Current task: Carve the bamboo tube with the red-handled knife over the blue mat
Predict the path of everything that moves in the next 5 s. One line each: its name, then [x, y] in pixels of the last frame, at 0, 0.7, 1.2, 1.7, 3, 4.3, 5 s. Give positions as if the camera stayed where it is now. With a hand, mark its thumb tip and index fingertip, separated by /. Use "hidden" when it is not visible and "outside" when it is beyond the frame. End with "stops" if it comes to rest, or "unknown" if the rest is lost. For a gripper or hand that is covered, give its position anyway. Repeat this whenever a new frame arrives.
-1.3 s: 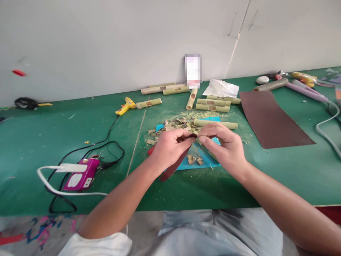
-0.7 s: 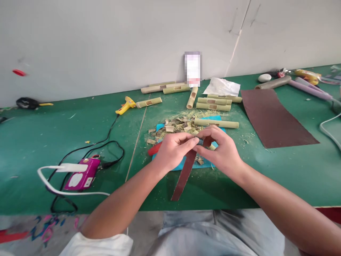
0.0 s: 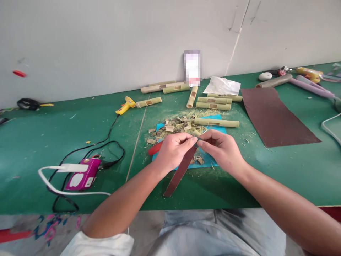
long narrow sandpaper strip: [181, 168] [177, 172] [181, 171] [180, 173] [185, 156] [141, 125] [141, 125]
left hand: [198, 138]/[190, 150] [195, 142]/[187, 153] [201, 147]/[189, 156] [202, 148]/[190, 155] [201, 147]/[196, 159] [201, 136]/[199, 137] [202, 136]/[200, 140]
right hand: [197, 142]/[201, 144] [197, 144]/[202, 150] [200, 143]/[204, 145] [199, 141]/[206, 146] [208, 129]/[213, 138] [204, 136]/[207, 139] [205, 135]/[205, 137]

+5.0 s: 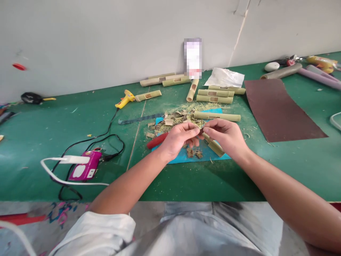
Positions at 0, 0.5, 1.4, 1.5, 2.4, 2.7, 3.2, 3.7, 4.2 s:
notched green bamboo tube: [212, 144] [212, 144] [212, 144] [212, 144] [206, 138] stops
left hand: [201, 130]/[199, 134] [199, 133]/[197, 127] [200, 133]/[201, 130] [202, 135]/[202, 128] [196, 130]/[198, 129] [203, 137]/[205, 134] [204, 140]/[205, 137] stops
right hand: [203, 129]/[204, 131] [201, 131]/[203, 136] [202, 132]/[204, 135] [202, 131]/[205, 135] [209, 147]/[216, 146] [210, 146]/[218, 149] stops

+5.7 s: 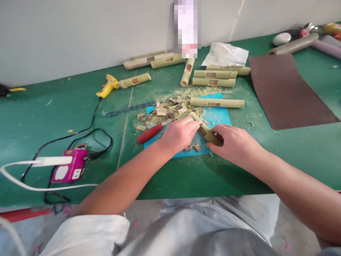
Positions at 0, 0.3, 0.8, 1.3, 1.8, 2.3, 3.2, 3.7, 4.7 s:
left hand: [198, 125]/[199, 123] [205, 134]/[206, 131] [200, 128]/[198, 130] [199, 124]/[196, 128] [198, 125]/[197, 127] [196, 121]/[197, 120] [194, 120]/[195, 121] stops

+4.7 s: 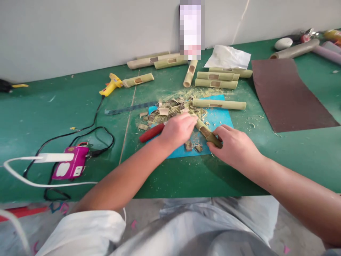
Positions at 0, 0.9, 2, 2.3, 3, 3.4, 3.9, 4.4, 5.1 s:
left hand: [197, 123]/[198, 124] [196, 123]/[197, 125] [199, 125]/[199, 126] [199, 126]/[200, 126] [202, 129]/[202, 126] [201, 124]/[202, 123] [200, 125]/[202, 123] [193, 117]/[196, 115] [199, 131]/[202, 125]

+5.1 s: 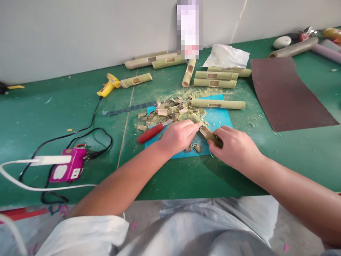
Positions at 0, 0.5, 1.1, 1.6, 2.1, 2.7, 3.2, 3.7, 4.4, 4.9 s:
left hand: [199, 131]/[202, 125] [202, 129]/[205, 124] [203, 128]/[205, 125] [203, 129]/[206, 124] [204, 128]/[206, 125] [198, 126]/[200, 124] [196, 123]/[198, 120] [198, 125]/[201, 122] stops

